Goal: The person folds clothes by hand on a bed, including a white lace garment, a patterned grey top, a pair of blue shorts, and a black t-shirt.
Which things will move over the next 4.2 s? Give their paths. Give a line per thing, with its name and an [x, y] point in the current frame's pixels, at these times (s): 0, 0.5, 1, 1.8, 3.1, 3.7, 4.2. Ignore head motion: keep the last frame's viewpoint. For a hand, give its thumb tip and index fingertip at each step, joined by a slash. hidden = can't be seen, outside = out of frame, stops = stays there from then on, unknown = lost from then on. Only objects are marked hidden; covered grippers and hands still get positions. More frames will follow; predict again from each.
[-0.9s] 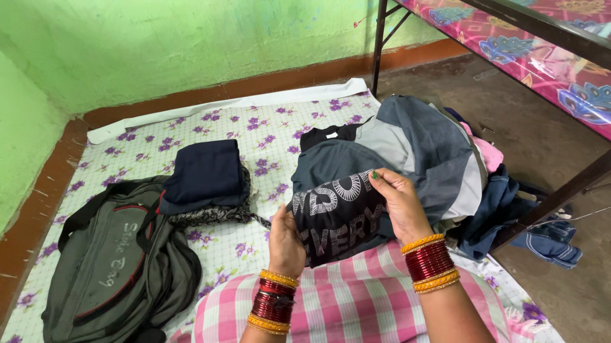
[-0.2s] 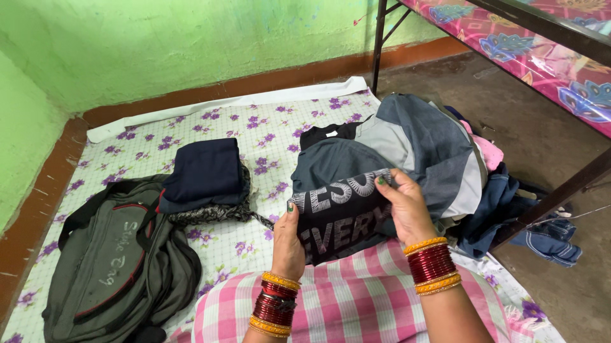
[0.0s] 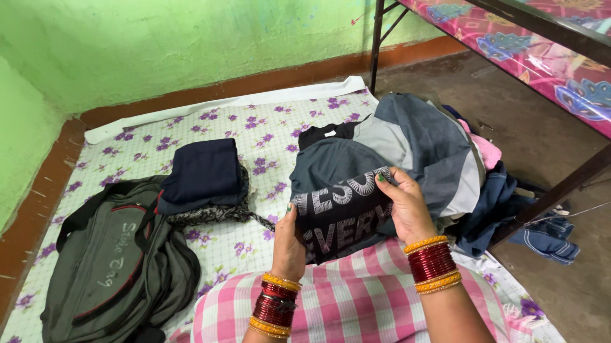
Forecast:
black t-shirt with white lettering: [344, 213] [342, 215] [335, 197] [369, 202] [381, 202] [382, 204] [369, 212]
left hand: [290, 208]/[309, 208] [305, 215]/[318, 212] [335, 214]/[342, 201] [349, 227]/[337, 240] [357, 249]/[358, 259] [357, 260]/[357, 264] [333, 171]/[320, 160]
right hand: [379, 179]/[378, 176] [377, 175]/[374, 175] [394, 194]/[375, 194] [406, 210]/[396, 227] [418, 203]/[400, 214] [416, 202]/[400, 214] [407, 217]/[386, 228]

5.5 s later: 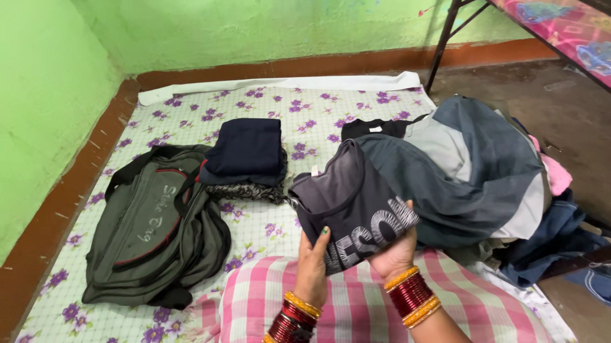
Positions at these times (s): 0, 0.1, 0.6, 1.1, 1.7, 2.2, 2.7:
black t-shirt with white lettering: [353, 208] [340, 209] [299, 218] [251, 144] [249, 143] stops
left hand: [326, 231]/[321, 210] [314, 229]/[309, 209] [276, 221]/[275, 204] [232, 155]/[228, 134] [224, 161]/[215, 148] [243, 170]/[229, 158] [368, 224]/[357, 197]
right hand: [408, 204]/[382, 206] [404, 197]/[378, 208] [320, 211]/[315, 211] [273, 152]/[270, 142] [270, 160]/[277, 140] [292, 182]/[296, 172] [417, 192]/[417, 188]

